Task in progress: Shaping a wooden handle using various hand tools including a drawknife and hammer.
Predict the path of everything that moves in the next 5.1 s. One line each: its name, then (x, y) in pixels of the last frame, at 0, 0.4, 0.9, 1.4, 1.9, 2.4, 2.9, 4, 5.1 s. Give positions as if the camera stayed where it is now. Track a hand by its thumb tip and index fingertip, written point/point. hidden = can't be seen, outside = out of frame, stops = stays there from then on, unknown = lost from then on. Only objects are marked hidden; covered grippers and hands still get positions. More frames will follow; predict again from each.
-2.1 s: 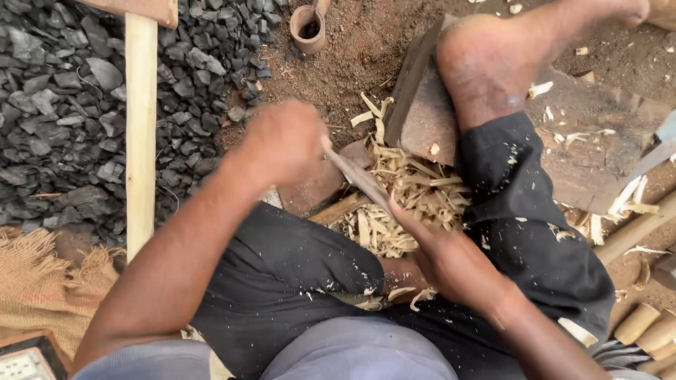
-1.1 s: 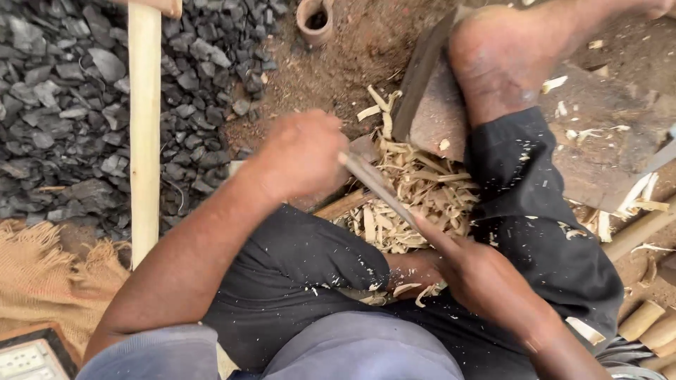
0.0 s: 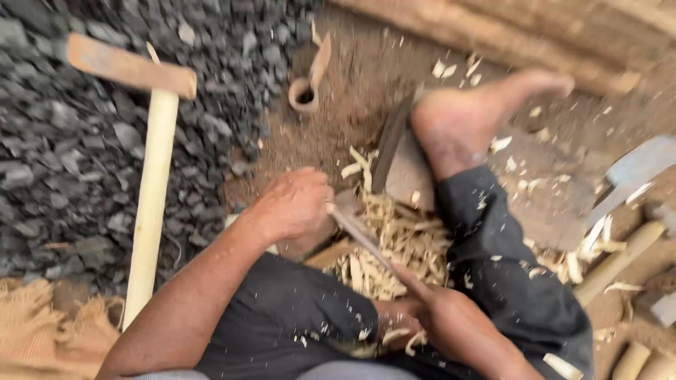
long metal file: (373, 249) (387, 271) (387, 266) (393, 277) (383, 260) (373, 251) (363, 241) (350, 213) (381, 264)
left hand: (320, 206)/(314, 203) (341, 217)/(322, 228) (340, 214)/(328, 219) (342, 216)/(331, 224) (340, 214)/(328, 210) (335, 205)/(321, 215) (323, 201)/(316, 207) (313, 180)/(306, 184) (349, 210)/(333, 223)
right hand: (417, 307)/(392, 252) (428, 327)/(407, 276) (424, 328)/(409, 272) (424, 338)/(407, 276) (407, 324)/(398, 260) (410, 322)/(391, 255) (409, 302)/(383, 245) (394, 270)/(368, 227) (422, 334)/(401, 267)

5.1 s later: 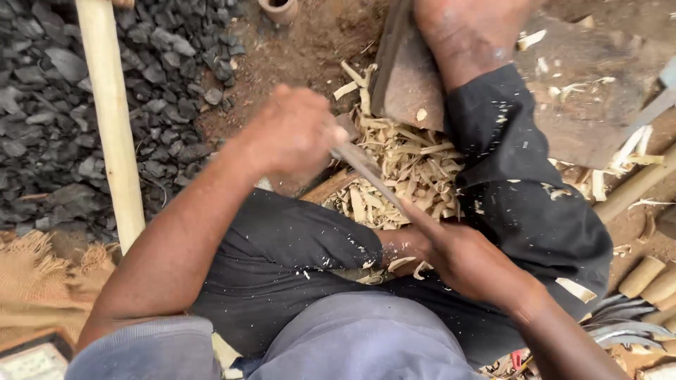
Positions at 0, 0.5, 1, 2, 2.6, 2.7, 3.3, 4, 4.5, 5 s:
long metal file: (383, 189) (394, 206) (393, 207) (394, 205) (370, 171) (349, 141) (355, 157) (398, 194) (380, 176) (370, 170)
left hand: (344, 130)/(327, 146) (347, 142)/(334, 148) (348, 148)/(337, 152) (338, 156)/(325, 160) (320, 133)/(309, 140) (305, 108)/(298, 113) (305, 117)/(297, 126) (352, 141)/(335, 147) (328, 124)/(314, 136) (325, 126)/(315, 135)
right hand: (428, 258)/(406, 190) (421, 262)/(408, 203) (434, 266)/(415, 202) (440, 257)/(414, 201) (422, 226)/(395, 171) (404, 204)/(377, 151) (402, 221)/(385, 170) (443, 251)/(415, 191) (429, 233)/(402, 181) (426, 228)/(396, 172)

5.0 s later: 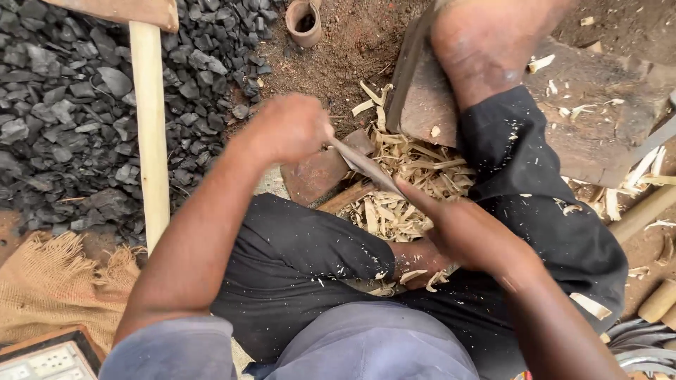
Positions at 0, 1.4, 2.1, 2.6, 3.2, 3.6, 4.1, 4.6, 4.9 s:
long metal file: (374, 170) (387, 191) (343, 136) (344, 138) (372, 179) (342, 145) (344, 148) (344, 143) (364, 184)
left hand: (329, 128)/(319, 137) (329, 142)/(321, 148) (303, 96)/(291, 100) (305, 101)/(296, 109) (314, 140)/(309, 145) (297, 109)/(288, 115) (294, 113)/(289, 122) (296, 112)/(292, 117) (319, 150)/(314, 150)
right hand: (430, 227)/(399, 172) (431, 250)/(409, 193) (398, 210)/(376, 155) (399, 211)/(376, 156) (423, 241)/(399, 188) (396, 222)/(372, 161) (402, 213)/(374, 162) (404, 223)/(378, 164) (415, 241)/(387, 188)

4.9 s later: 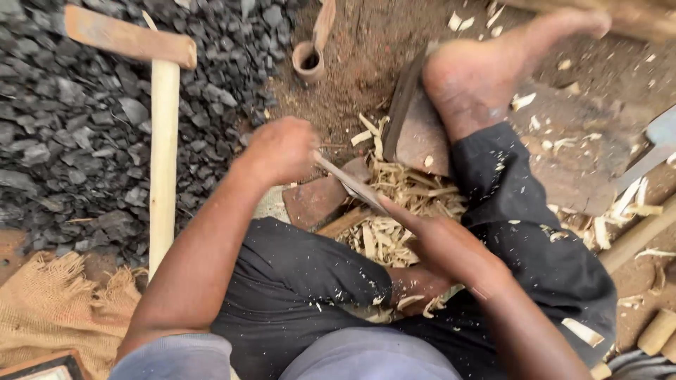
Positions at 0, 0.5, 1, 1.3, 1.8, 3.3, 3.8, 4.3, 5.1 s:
long metal file: (359, 189) (366, 176) (356, 165) (377, 199) (372, 195) (397, 209) (398, 207) (397, 200) (383, 187)
left hand: (314, 158)/(310, 158) (318, 144)/(311, 152) (313, 139)/(306, 144) (324, 160)/(313, 162) (320, 157)/(308, 153) (334, 167)/(324, 173) (347, 158)/(333, 166) (351, 145)/(331, 155) (342, 138)/(331, 142)
right hand: (410, 244)/(382, 193) (415, 237)/(393, 176) (417, 226)/(383, 173) (433, 255)/(402, 202) (417, 248)/(389, 191) (449, 258)/(418, 207) (440, 263)/(415, 207) (440, 256)/(411, 197) (429, 252)/(408, 195)

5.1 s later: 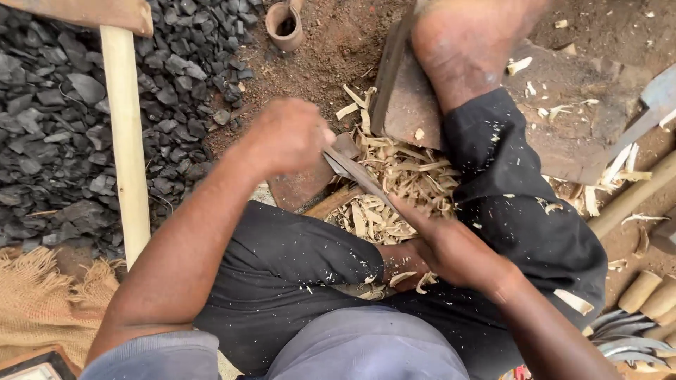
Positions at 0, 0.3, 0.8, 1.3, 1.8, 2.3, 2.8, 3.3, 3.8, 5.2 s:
long metal file: (369, 184) (353, 150) (333, 157) (337, 142) (333, 142) (327, 140) (327, 142) (346, 149) (334, 143) (449, 217)
left hand: (326, 136)/(316, 141) (312, 106)/(297, 113) (297, 113)/(283, 124) (296, 102)/(286, 113) (291, 108)/(284, 116) (284, 105)/(276, 112) (290, 106)/(280, 111) (306, 119)/(298, 125) (263, 106)/(257, 85) (201, 263)/(192, 250)
right hand: (415, 246)/(393, 190) (407, 208)/(380, 166) (383, 209)/(358, 162) (394, 192)/(364, 147) (385, 194)/(361, 150) (383, 196)/(355, 150) (386, 205)/(361, 154) (405, 205)/(377, 157) (391, 206)/(368, 155) (413, 265)/(451, 215)

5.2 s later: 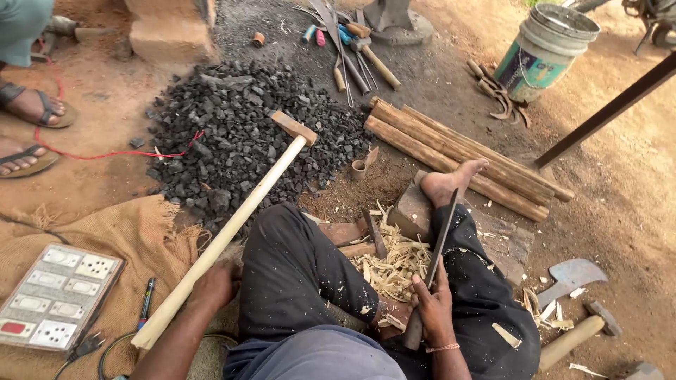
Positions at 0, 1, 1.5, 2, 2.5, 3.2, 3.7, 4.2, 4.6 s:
long metal file: (436, 256) (448, 260) (424, 264) (411, 267) (413, 267) (413, 261) (414, 244) stops
steel axe head: (375, 232) (377, 228) (386, 224) (366, 243) (368, 205) (359, 217) (353, 223) (352, 238) (351, 225)
brown wooden axe handle: (351, 251) (303, 206) (308, 223) (308, 190) (287, 156) (290, 154) (255, 154) (258, 160) (272, 157)
left hand: (237, 280)/(236, 269) (258, 177)/(249, 167) (329, 221)/(328, 216) (350, 213)/(348, 221) (310, 151)/(324, 156) (312, 158)/(328, 163) (304, 167)/(305, 173) (299, 169)/(303, 175) (310, 171)/(311, 176)
right hand: (413, 278)/(437, 254) (426, 276)/(452, 253) (406, 279)/(424, 262) (395, 289)/(417, 267) (396, 292)/(420, 267) (396, 290)/(421, 266) (384, 265)/(381, 237) (367, 243)/(364, 244) (358, 245)/(346, 227)

